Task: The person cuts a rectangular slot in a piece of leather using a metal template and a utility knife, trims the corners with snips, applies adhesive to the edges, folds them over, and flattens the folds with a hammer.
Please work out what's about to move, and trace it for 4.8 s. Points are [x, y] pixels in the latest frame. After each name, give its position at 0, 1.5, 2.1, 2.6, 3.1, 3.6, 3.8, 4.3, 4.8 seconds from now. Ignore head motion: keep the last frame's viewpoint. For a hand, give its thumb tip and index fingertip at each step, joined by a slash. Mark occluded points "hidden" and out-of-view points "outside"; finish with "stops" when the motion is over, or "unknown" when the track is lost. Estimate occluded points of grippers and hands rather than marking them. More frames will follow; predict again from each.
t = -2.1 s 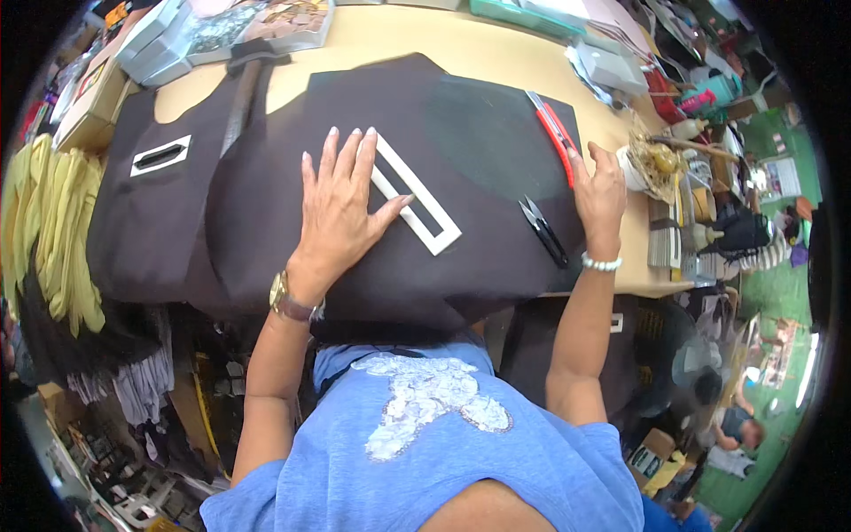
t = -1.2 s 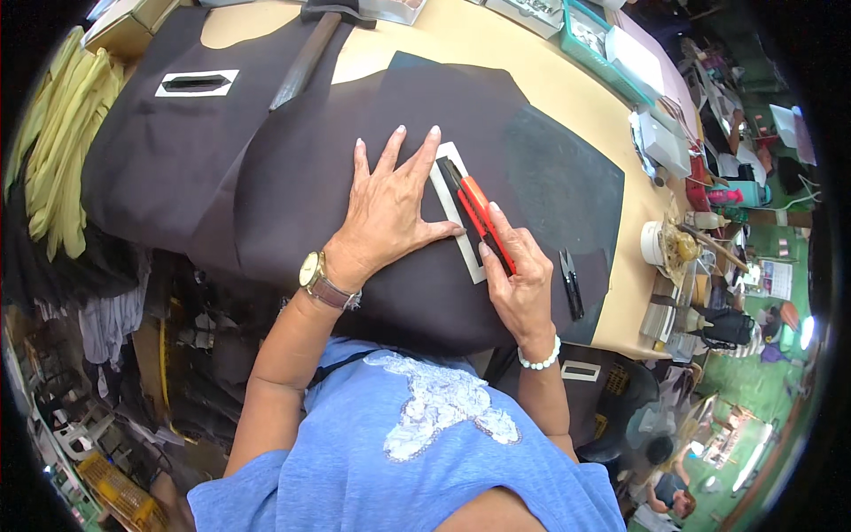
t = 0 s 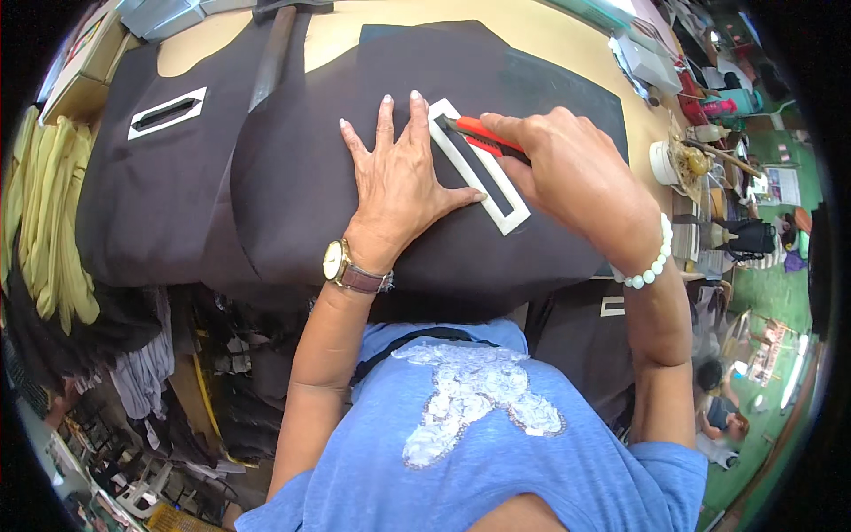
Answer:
red utility knife: [484, 136] [608, 120] [613, 135] stops
black thread snips: [595, 218] [595, 218] [593, 212] [501, 217] [498, 189] [511, 218] [511, 231] [503, 223] [506, 223]
dark brown panel with white-framed slot: [425, 180] [441, 172] [447, 191] [455, 210] [454, 211] [459, 212] [454, 208] [455, 220] [460, 222]
left hand: [478, 196]/[420, 102] [296, 163]/[257, 139] [341, 149]/[324, 170] [425, 153]/[413, 162] [450, 157]/[448, 151] [456, 168]/[449, 152] [448, 159]/[448, 151] [460, 186]/[455, 171] [459, 181]/[458, 171]
right hand: [507, 152]/[488, 121] [613, 134]/[618, 133] [590, 224]/[596, 211] [490, 175]/[466, 164] [513, 190]/[487, 189] [520, 197]/[509, 205] [517, 208]/[510, 216] [512, 200]/[506, 202] [514, 208]/[510, 209]

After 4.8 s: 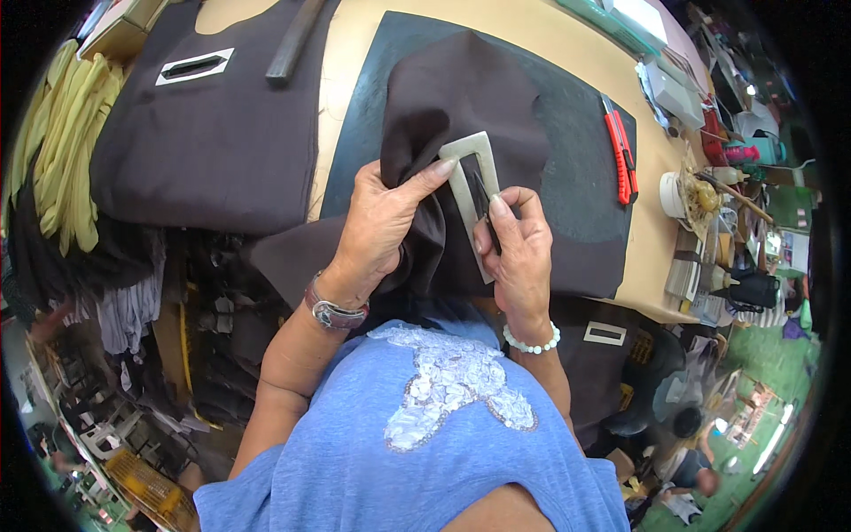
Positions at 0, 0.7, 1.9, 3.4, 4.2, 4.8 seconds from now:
black thread snips: [485, 210] [494, 219] [490, 227] [491, 240] [530, 173] [534, 221]
dark brown panel with white-framed slot: [439, 202] [448, 210] [467, 176] [497, 202] [479, 228] [361, 178]
left hand: [443, 161]/[446, 154] [465, 180]/[466, 177] [463, 194]/[468, 183] [464, 190]/[458, 158] [493, 208]/[501, 191] [336, 112]/[274, 54]
right hand: [497, 198]/[495, 201] [504, 201]/[501, 204] [510, 215]/[505, 219] [517, 245]/[530, 206] [523, 154]/[518, 156] [491, 238]/[505, 229]

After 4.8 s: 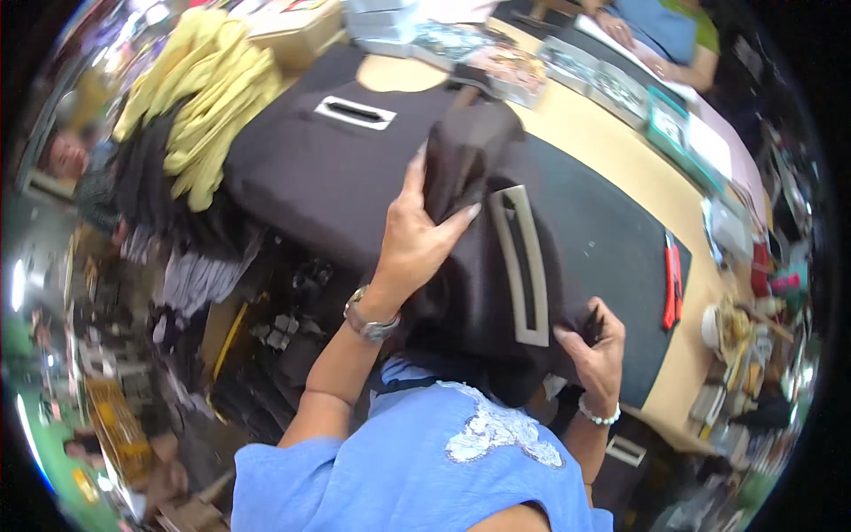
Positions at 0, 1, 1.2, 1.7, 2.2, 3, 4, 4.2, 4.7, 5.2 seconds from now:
black thread snips: [590, 326] [604, 315] [603, 322] [567, 307] [569, 292] [570, 298] [554, 308] [558, 310] [560, 310] [634, 321]
dark brown panel with white-framed slot: [481, 259] [297, 250] [437, 258] [502, 239] [510, 242] [514, 250] [501, 247] stops
left hand: [479, 208]/[446, 147] [340, 149]/[310, 150] [551, 222]/[551, 206] [540, 238]/[538, 225] [547, 243]/[545, 228] [551, 255]/[545, 232] [543, 250]/[532, 234] [550, 267]/[543, 255] [549, 268]/[543, 258] [544, 253]/[539, 235]
right hand: [556, 329]/[568, 325] [617, 293]/[615, 271] [620, 299]/[620, 265] [577, 294]/[566, 289] [582, 277]/[577, 281] [581, 282]/[579, 283] [569, 300]/[563, 303] [577, 296]/[572, 299] [572, 295]/[575, 299] [634, 320]/[644, 310]

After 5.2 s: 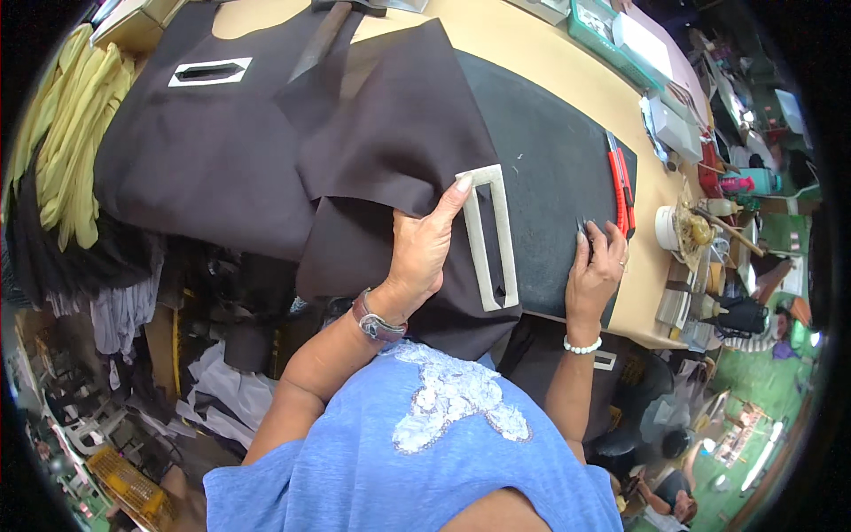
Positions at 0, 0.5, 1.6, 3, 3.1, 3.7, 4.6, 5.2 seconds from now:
dark brown panel with white-framed slot: [410, 184] [402, 185] [389, 207] [409, 246] [408, 246] [398, 230] [382, 214] [376, 214]
left hand: [465, 180]/[453, 157] [462, 182]/[457, 161] [415, 194]/[432, 187] [476, 254]/[480, 250] [476, 255]/[480, 250] [452, 232]/[454, 217] [420, 198]/[424, 160] [421, 196]/[425, 157]
right hand: [585, 235]/[594, 223] [492, 193]/[489, 183] [510, 267]/[524, 228] [515, 264]/[538, 231] [512, 261]/[537, 225] [469, 224]/[487, 172] [454, 205]/[470, 151] [435, 213]/[471, 142]

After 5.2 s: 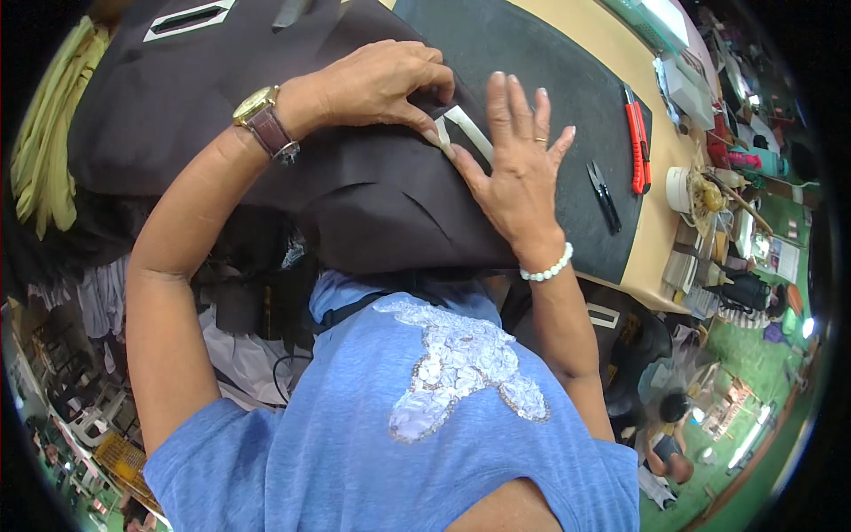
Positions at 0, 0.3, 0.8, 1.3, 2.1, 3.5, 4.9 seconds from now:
dark brown panel with white-framed slot: [379, 153] [403, 169] [379, 84] [437, 54] [432, 79] [442, 73] [394, 82]
left hand: [431, 133]/[435, 91] [436, 155]/[435, 140] [503, 248]/[512, 161] [313, 131]/[350, 110] [482, 136]/[473, 129] [461, 147]/[458, 136] [398, 155]/[383, 143]
right hand: [446, 153]/[489, 77] [452, 103]/[488, 33] outside [644, 121]/[665, 114] [514, 153]/[526, 132] [500, 135]/[520, 91] [427, 142]/[430, 87]

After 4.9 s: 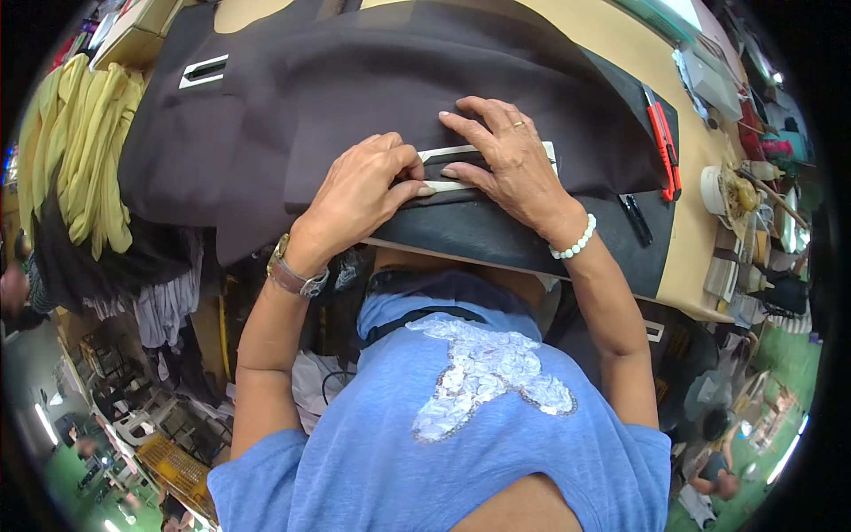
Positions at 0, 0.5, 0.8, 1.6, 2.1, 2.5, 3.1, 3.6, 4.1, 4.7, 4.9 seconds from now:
dark brown panel with white-framed slot: [412, 117] [410, 119] [406, 120] [387, 111] [311, 140] [224, 272] [173, 279] [209, 200] [268, 117] [276, 122] [272, 124]
left hand: [423, 186]/[409, 176] [421, 187]/[407, 175] [421, 187]/[400, 156] [345, 161]/[315, 139] [269, 134]/[263, 119] [163, 404]/[154, 400] [34, 246]/[30, 237] [87, 169]/[86, 165] [148, 59]/[147, 59] [164, 67]/[163, 64] [149, 84]/[144, 78]
right hand: [451, 171]/[447, 118] [441, 170]/[442, 116] [438, 172]/[440, 115] [466, 117]/[481, 64] [461, 114]/[470, 76] [330, 387]/[306, 364] [254, 140]/[214, 84] [322, 48]/[298, 8] outside [375, 3]/outside [373, 5]/outside

